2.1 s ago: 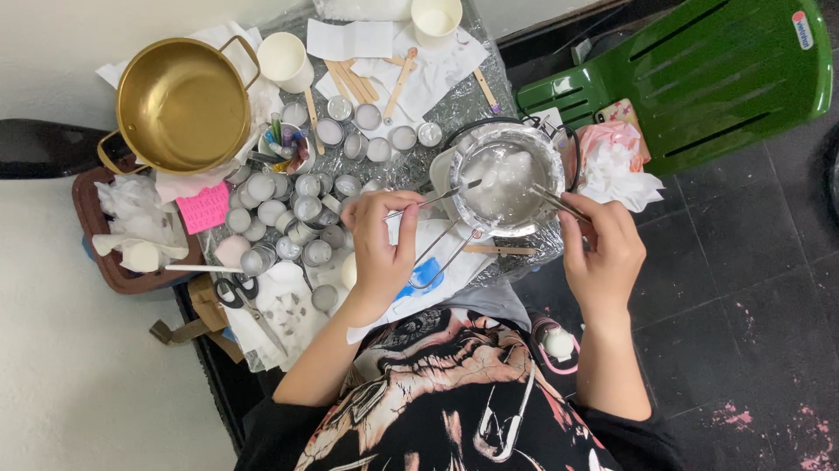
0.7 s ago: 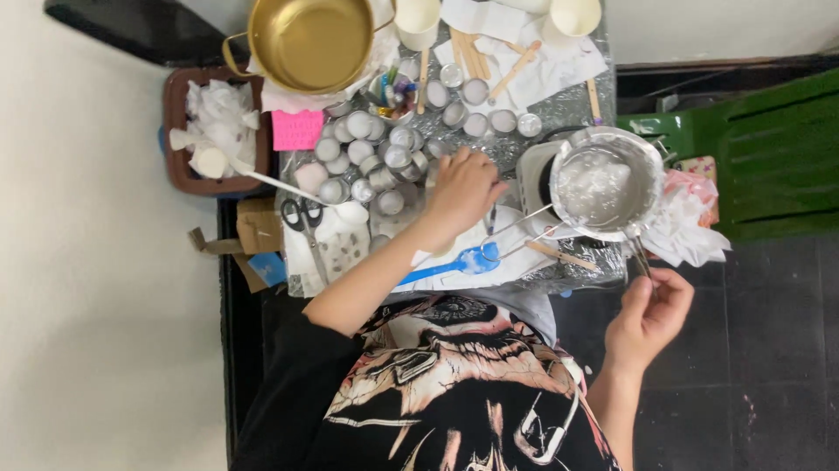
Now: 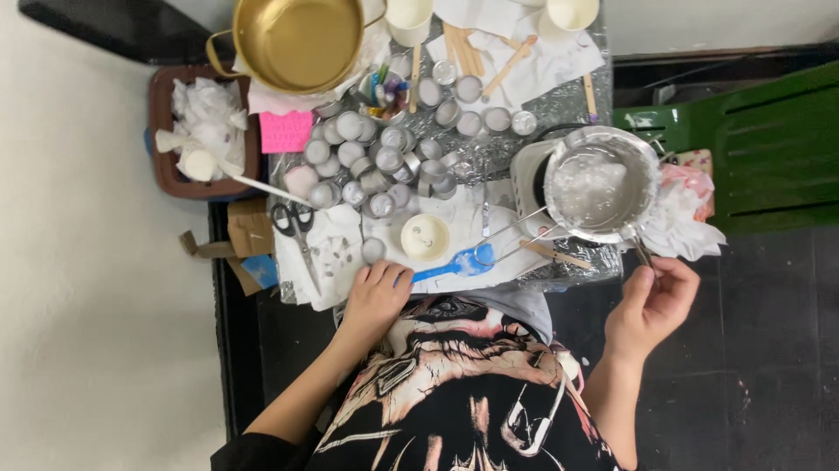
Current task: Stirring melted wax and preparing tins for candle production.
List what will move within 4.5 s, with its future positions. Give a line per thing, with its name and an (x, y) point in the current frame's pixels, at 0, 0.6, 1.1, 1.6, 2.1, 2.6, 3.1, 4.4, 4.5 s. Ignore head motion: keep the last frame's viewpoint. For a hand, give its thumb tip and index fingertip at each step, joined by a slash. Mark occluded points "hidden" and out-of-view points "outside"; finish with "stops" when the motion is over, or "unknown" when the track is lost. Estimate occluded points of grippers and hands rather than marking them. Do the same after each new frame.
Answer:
blue silicone spatula: (443, 268) (418, 248) (534, 181) (531, 216) (530, 212) (522, 191) (522, 194) (512, 206) (508, 208)
metal tweezers: (642, 251) (654, 262) (652, 274) (652, 273) (653, 271) (657, 265) (642, 194) stops
left hand: (408, 289)/(410, 272) (388, 271)/(404, 243) (523, 195)/(521, 199) (541, 219)/(527, 221) (527, 220)/(513, 205) (521, 199)/(514, 187) (522, 202)/(513, 191) (497, 233)/(492, 219) (494, 235)/(489, 219)
right hand: (648, 267)/(661, 265) (656, 271)/(666, 265) (655, 284)/(666, 280) (656, 283)/(666, 279) (658, 280)/(667, 277) (664, 276)/(673, 273) (645, 196)/(657, 190) stops

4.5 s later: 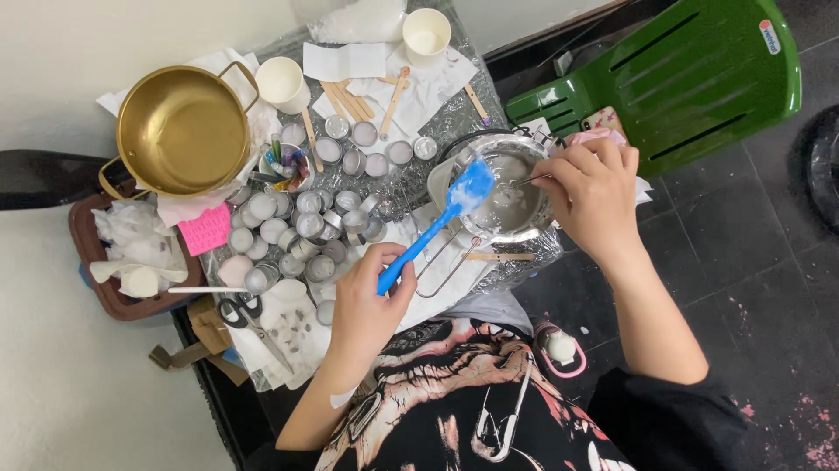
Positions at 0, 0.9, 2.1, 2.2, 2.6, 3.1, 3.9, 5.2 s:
blue silicone spatula: (435, 226) (395, 231) (284, 280) (285, 283) (328, 268) (431, 212) (467, 191) (466, 189)
metal tweezers: (530, 179) (518, 172) (360, 271) (363, 264) (547, 176) (598, 201) (581, 206) (542, 188)
left hand: (411, 266)/(401, 253) (372, 274)/(360, 262) (273, 325)/(257, 319) (274, 325)/(259, 319) (310, 308)/(297, 299) (411, 237)/(404, 230) (451, 210)/(445, 202) (443, 220)/(442, 216)
right hand: (537, 179)/(540, 174) (523, 175)/(524, 170) (373, 265)/(366, 259) (368, 262)/(368, 253) (564, 181)/(565, 176) (607, 206)/(615, 205) (586, 209)/(596, 201) (544, 197)/(547, 187)

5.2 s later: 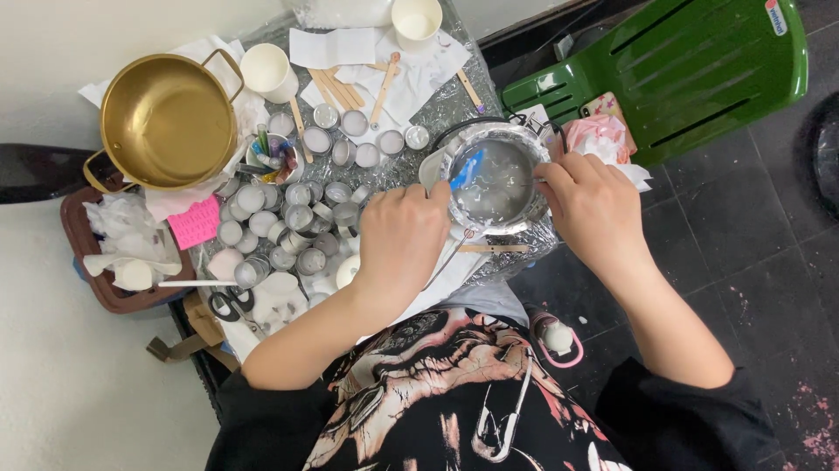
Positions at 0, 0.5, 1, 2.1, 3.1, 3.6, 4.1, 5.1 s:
blue silicone spatula: (458, 181) (453, 178) (457, 183) (461, 189) (460, 194) (459, 194) (453, 195) (463, 201)
metal tweezers: (536, 179) (544, 178) (546, 183) (554, 181) (521, 162) (518, 162) (519, 160) (548, 164)
left hand: (434, 212)/(432, 208) (424, 219)/(429, 212) (431, 206)/(429, 206) (446, 208)/(435, 200) (446, 211)/(435, 205) (444, 211)/(433, 205) (439, 212)/(427, 211) (451, 214)/(441, 203)
right hand: (538, 188)/(541, 178) (551, 185)/(555, 173) (560, 189)/(563, 177) (570, 189)/(571, 176) (531, 167)/(534, 159) (524, 165)/(529, 159) (527, 165)/(530, 157) (559, 167)/(561, 159)

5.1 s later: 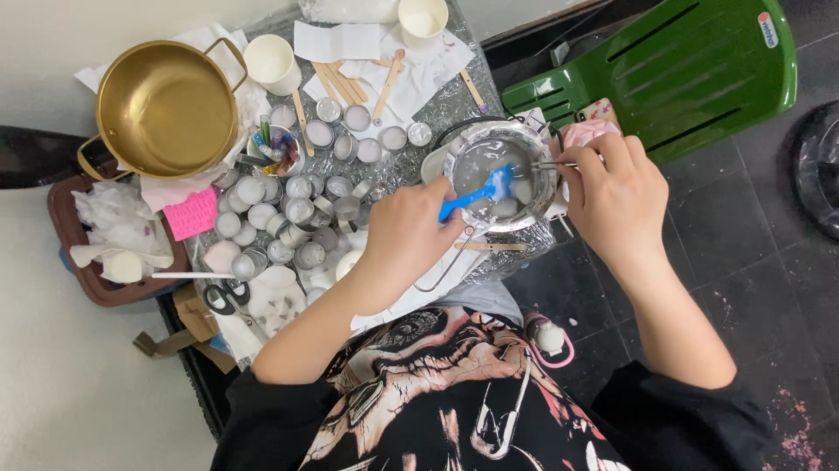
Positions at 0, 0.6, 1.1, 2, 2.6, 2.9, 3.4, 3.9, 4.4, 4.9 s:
blue silicone spatula: (468, 199) (470, 207) (464, 212) (472, 213) (473, 216) (475, 216) stops
metal tweezers: (553, 165) (545, 168) (562, 170) (539, 176) (526, 179) (522, 183) (537, 172) (528, 192) (527, 202) (531, 201)
left hand: (456, 212)/(446, 201) (456, 224)/(445, 217) (450, 234)/(438, 228) (454, 236)/(444, 235) (456, 240)/(446, 237) stops
right hand: (564, 168)/(567, 161) (552, 171)/(558, 153) (570, 177)/(577, 168) (546, 185)/(551, 170) (537, 179)/(540, 169) (534, 181)/(534, 175) (544, 175)/(548, 165) (538, 199)/(538, 187) (536, 205)/(537, 194) (542, 198)/(542, 190)

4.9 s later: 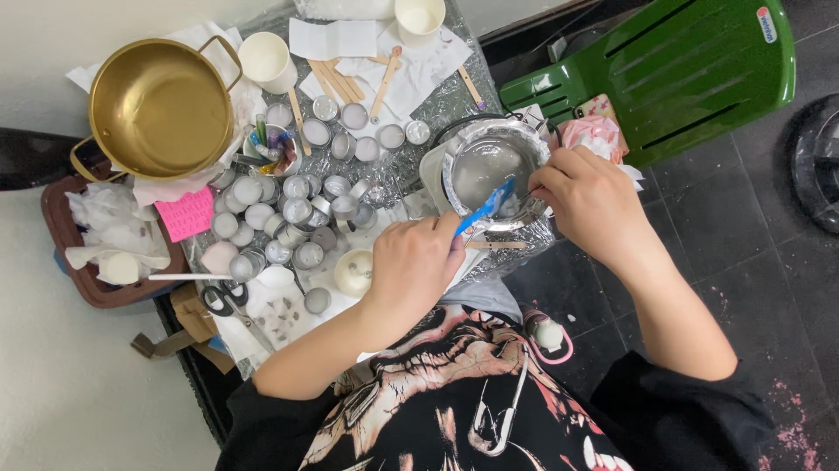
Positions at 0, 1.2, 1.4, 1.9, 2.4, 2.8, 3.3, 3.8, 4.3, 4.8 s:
blue silicone spatula: (476, 216) (429, 195) (425, 194) (428, 199) (435, 200) (432, 196) stops
metal tweezers: (527, 196) (500, 172) (507, 170) (515, 188) (527, 186) (542, 164) (522, 168) (501, 174) stops
left hand: (457, 237)/(448, 233) (415, 222)/(403, 215) stops
right hand: (538, 193)/(538, 185) (509, 173)/(507, 162) (526, 170)/(527, 164) (551, 193)/(536, 191) (557, 193)/(549, 192) (556, 164)/(562, 163) (539, 166)/(540, 166) (511, 177)/(511, 171) (516, 167)/(515, 164) (515, 169)/(514, 164)

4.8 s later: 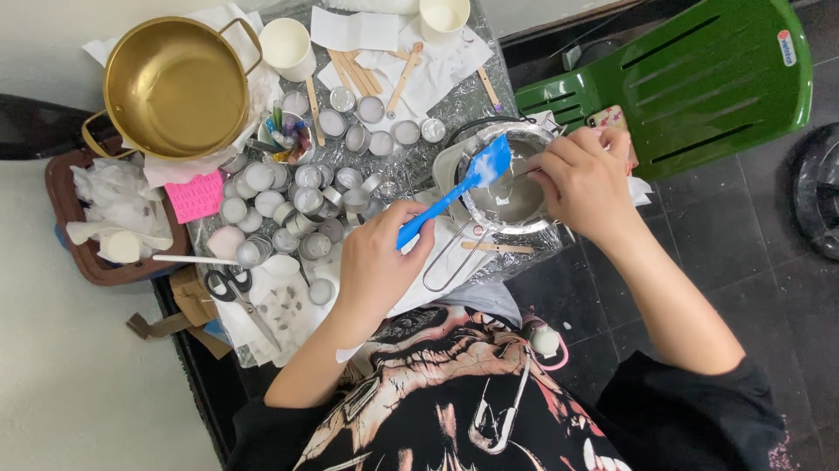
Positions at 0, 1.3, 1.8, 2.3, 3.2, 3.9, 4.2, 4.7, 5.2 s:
metal tweezers: (523, 173) (527, 181) (519, 190) (517, 193) (532, 164) (537, 181) (537, 180) (515, 172) (510, 181)
right hand: (535, 173)/(535, 168) (535, 181)/(534, 177) (531, 191)/(534, 182) (529, 192)/(537, 186) (541, 166)/(543, 160) (554, 182)/(552, 178) (554, 180)/(554, 177) (524, 172)/(530, 164) (524, 179)/(523, 170)

